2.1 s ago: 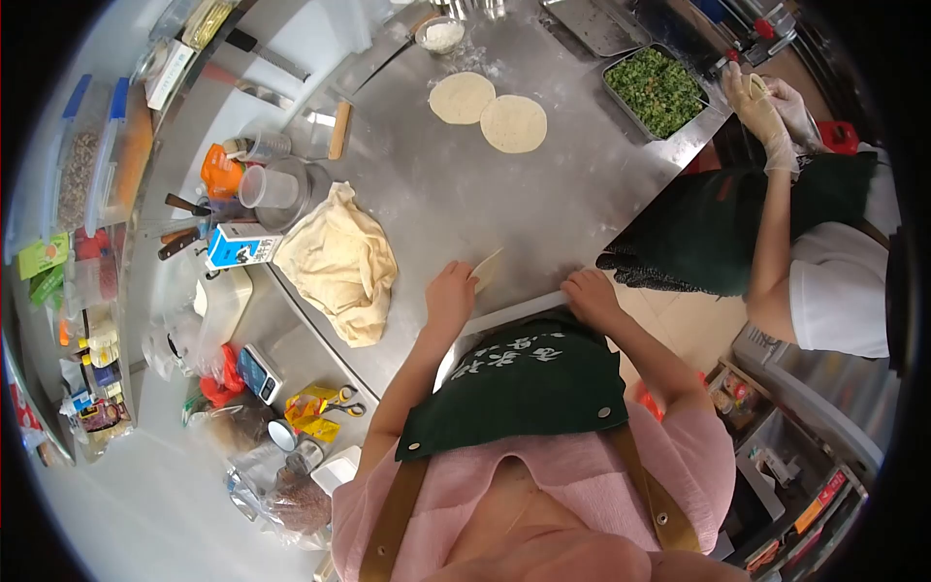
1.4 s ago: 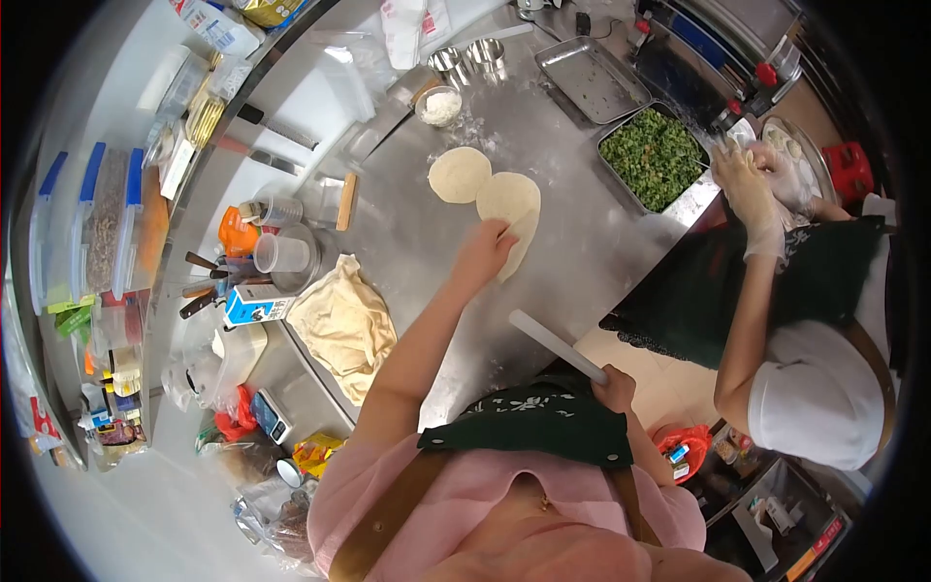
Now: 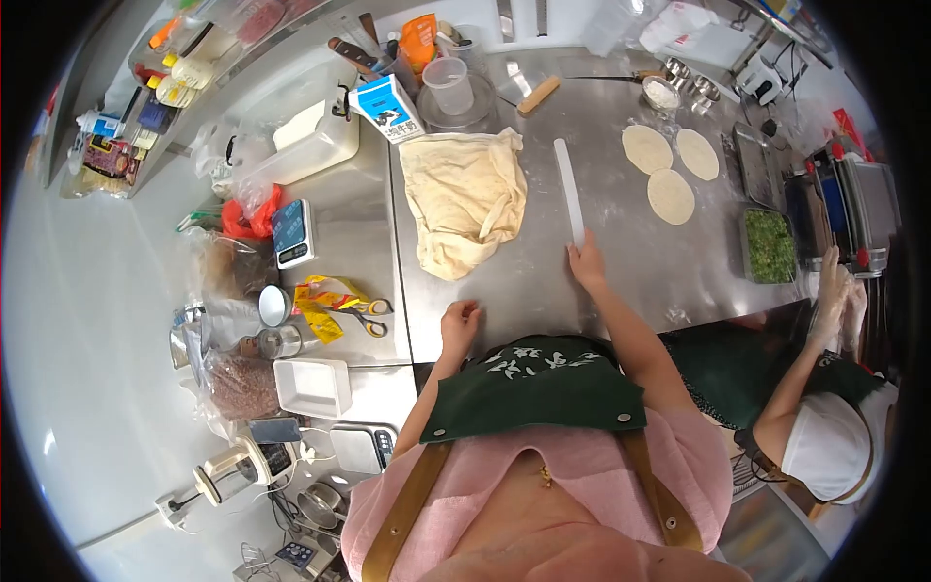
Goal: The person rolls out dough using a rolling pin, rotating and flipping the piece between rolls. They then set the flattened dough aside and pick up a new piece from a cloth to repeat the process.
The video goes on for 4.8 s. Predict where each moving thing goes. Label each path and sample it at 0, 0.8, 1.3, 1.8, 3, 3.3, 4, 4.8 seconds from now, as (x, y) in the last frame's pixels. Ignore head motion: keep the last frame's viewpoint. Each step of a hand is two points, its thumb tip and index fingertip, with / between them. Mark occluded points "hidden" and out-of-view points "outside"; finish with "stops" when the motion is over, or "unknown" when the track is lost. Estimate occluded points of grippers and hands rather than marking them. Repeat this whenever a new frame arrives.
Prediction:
white rolling pin: (570, 196) (569, 196) (570, 193) (571, 193) (530, 176) stops
small round dough piece: hidden hidden hidden hidden (469, 189) (518, 205) (525, 263) (475, 309)
left hand: (479, 310)/(474, 301) (518, 193)/(507, 191) (418, 175)/(412, 173) (496, 194)/(507, 179) (462, 182)/(462, 176) (513, 195)/(513, 188) (516, 264)/(514, 260) (469, 309)/(466, 311)
right hand: (571, 243)/(584, 227) (569, 243)/(583, 227) (571, 240)/(584, 225) (573, 241)/(585, 226) (573, 200)/(579, 185) (663, 114)/(659, 110) (661, 114)/(659, 115) (589, 274)/(585, 270)

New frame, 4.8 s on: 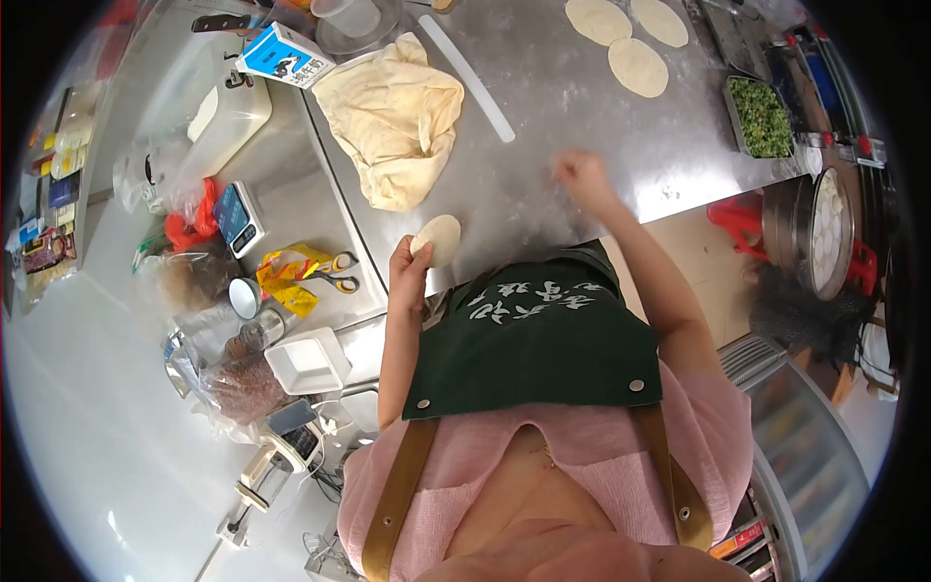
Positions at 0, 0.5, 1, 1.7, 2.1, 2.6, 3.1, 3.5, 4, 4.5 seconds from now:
white rolling pin: (470, 77) (470, 77) (470, 77) (470, 77) (470, 74) (627, 165) (628, 156) (617, 155) (554, 186) (562, 162)
small round dough piece: (436, 240) (441, 226) (481, 183) (483, 191) (440, 230) (554, 202) (508, 147) (522, 130) (542, 150) (539, 147)
left hand: (429, 242)/(427, 244) (435, 227)/(432, 230) (477, 185)/(473, 189) (479, 195)/(476, 200) (431, 228)/(429, 225) (550, 193)/(554, 188) (500, 134)/(505, 131) (512, 122)/(509, 117) (530, 146)/(525, 145) (525, 149)/(521, 139)
right hand: (560, 169)/(554, 165) (547, 166)/(538, 163) (564, 73)/(561, 73) (563, 2)/outside (476, 96)/(487, 80) (621, 199)/(630, 195) (624, 194)/(630, 187) (623, 188)/(629, 181) (601, 177)/(590, 160) (559, 137)/(566, 115)

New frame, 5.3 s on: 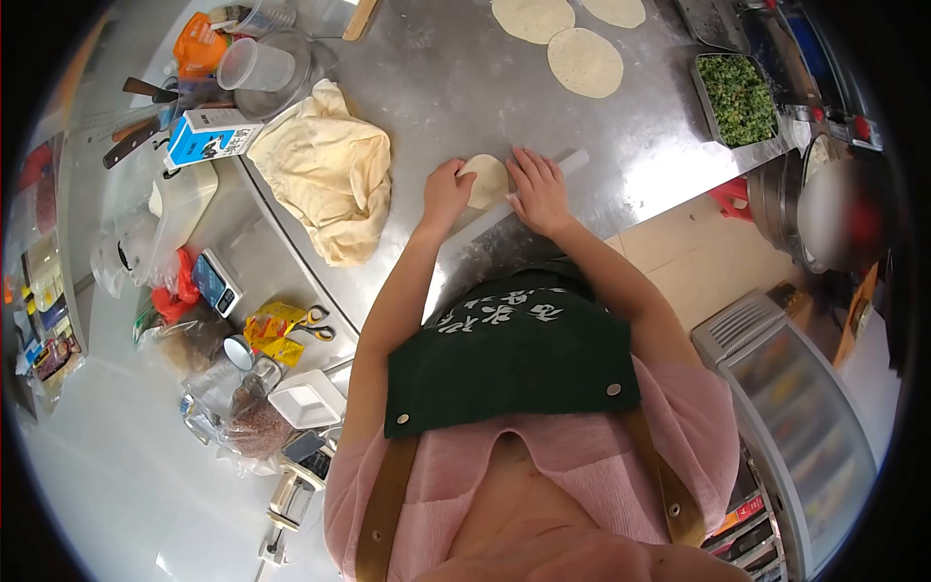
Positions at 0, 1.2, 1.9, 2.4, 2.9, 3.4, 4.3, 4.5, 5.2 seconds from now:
white rolling pin: (515, 202) (496, 186) stops
large flat dough wrapper: (614, 9) (614, 9) (614, 9) (605, 2) (604, 2) outside outside outside outside
left hand: (473, 175)/(467, 170) (452, 181)/(447, 170) (457, 171)/(451, 161) (453, 174)/(446, 168) (454, 170)/(449, 167) (455, 170)/(449, 165) (455, 172)/(449, 167) (454, 173)/(449, 167) (461, 176)/(453, 167)
right hand: (511, 197)/(511, 163) (484, 153)/(485, 125) (488, 168)/(489, 138) (640, 13)/(653, 10) (635, 4)/(642, 8) outside (618, 9)/outside (611, 12)/outside (526, 185)/(513, 172)

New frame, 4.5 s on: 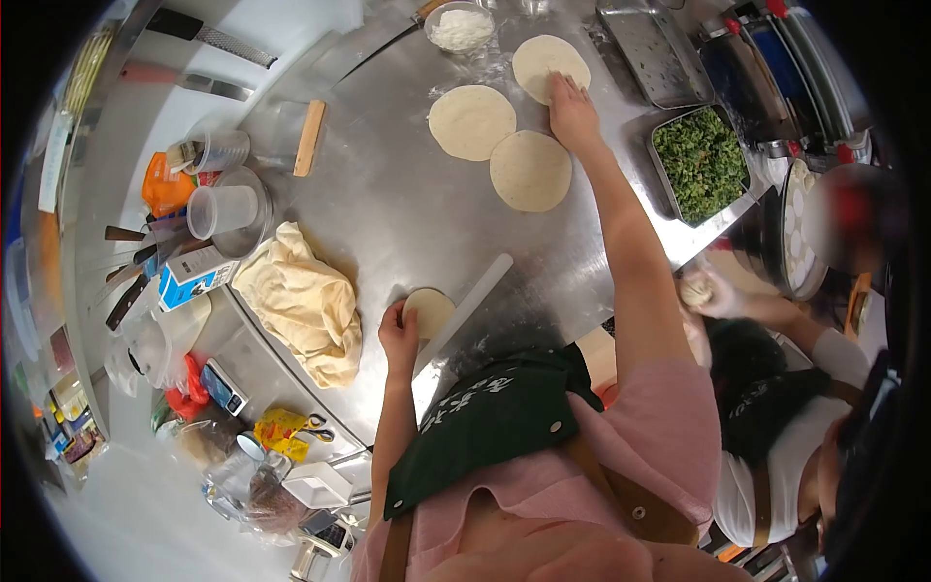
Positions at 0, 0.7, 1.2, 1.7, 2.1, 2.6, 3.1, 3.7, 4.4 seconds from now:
white rolling pin: (461, 314) (458, 317) (476, 350) (475, 355) (471, 352) (460, 324) (445, 313) (439, 305) (451, 317)
left hand: (412, 310)/(409, 303) (419, 312)/(413, 301) (422, 316)/(415, 308) (410, 322)/(406, 313) (417, 324)/(414, 313) (402, 324)/(399, 313) (402, 324)/(398, 312) (410, 312)/(405, 305) (402, 335)/(397, 329)
right hand: (555, 100)/(554, 76) (478, 318)/(464, 309) (498, 354)/(484, 344) (497, 360)/(487, 351) (489, 358)/(478, 348) (478, 323)/(462, 318) (426, 301)/(422, 277) (420, 300)/(417, 267) (451, 326)/(440, 309)

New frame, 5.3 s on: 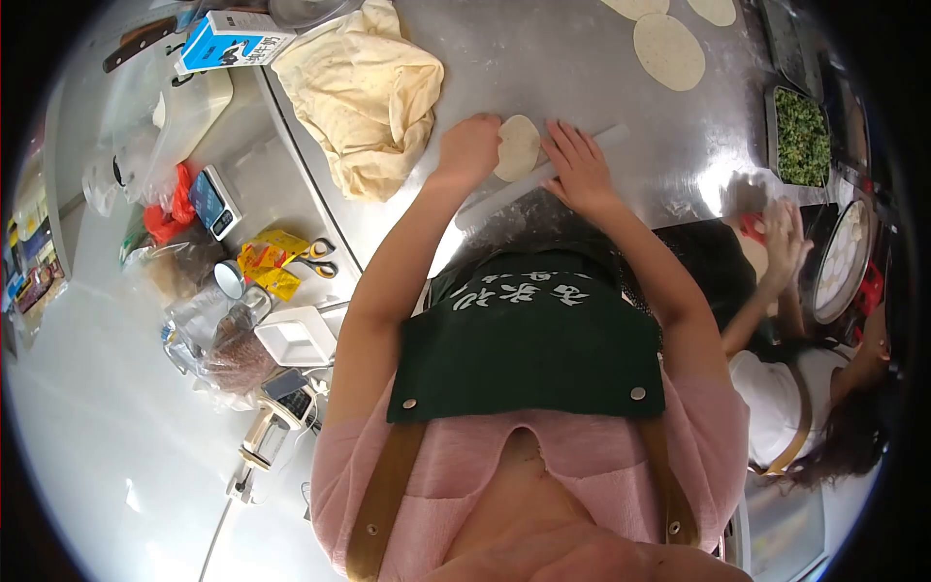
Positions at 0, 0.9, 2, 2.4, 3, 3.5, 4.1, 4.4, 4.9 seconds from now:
white rolling pin: (543, 173) (531, 148) (530, 157) (530, 162) (532, 166) (535, 163) (519, 148) (514, 144) (535, 181)
small round dough piece: (515, 148) (495, 140) (499, 143) (499, 144) (505, 144) (498, 142) stops
left hand: (501, 140)/(495, 130) (478, 140)/(471, 129) (473, 150)/(466, 142) (479, 143)/(472, 132) (488, 142)/(481, 134) (472, 150)/(468, 142) (480, 135)/(472, 120) (484, 130)/(476, 116) (474, 152)/(466, 143)
right hand: (548, 173)/(546, 141) (520, 108)/(523, 76) (545, 163)/(534, 141) (529, 134)/(527, 100) (532, 157)/(532, 118) (557, 164)/(545, 146) (514, 117)/(514, 81) (503, 112)/(506, 73) (569, 179)/(560, 160)

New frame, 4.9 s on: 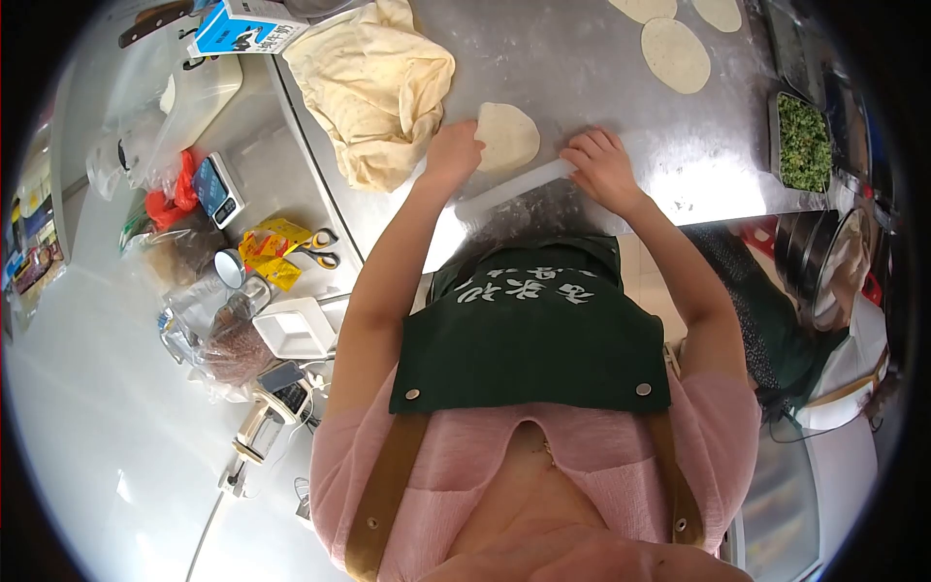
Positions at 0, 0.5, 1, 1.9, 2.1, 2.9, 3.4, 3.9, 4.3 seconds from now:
white rolling pin: (541, 176) (528, 159) (525, 145) (528, 155) (529, 158) (555, 184) (521, 153) stops
small round dough piece: (505, 137) (499, 136) (502, 140) (502, 141) (503, 140) (522, 147) (504, 137) stops
left hand: (482, 145)/(475, 136) (486, 133)/(476, 128) (499, 134)/(491, 124) (480, 141)/(475, 130) (485, 133)/(481, 122) (508, 148)/(498, 135) (480, 139)/(476, 134) (487, 121)/(488, 110) (498, 132)/(493, 122)
right hand: (575, 176)/(566, 156) (535, 133)/(534, 100) (519, 112)/(522, 76) (533, 129)/(530, 102) (532, 112)/(537, 81) (576, 184)/(569, 160) (540, 141)/(533, 119) (539, 123)/(537, 89) (532, 130)/(533, 97)

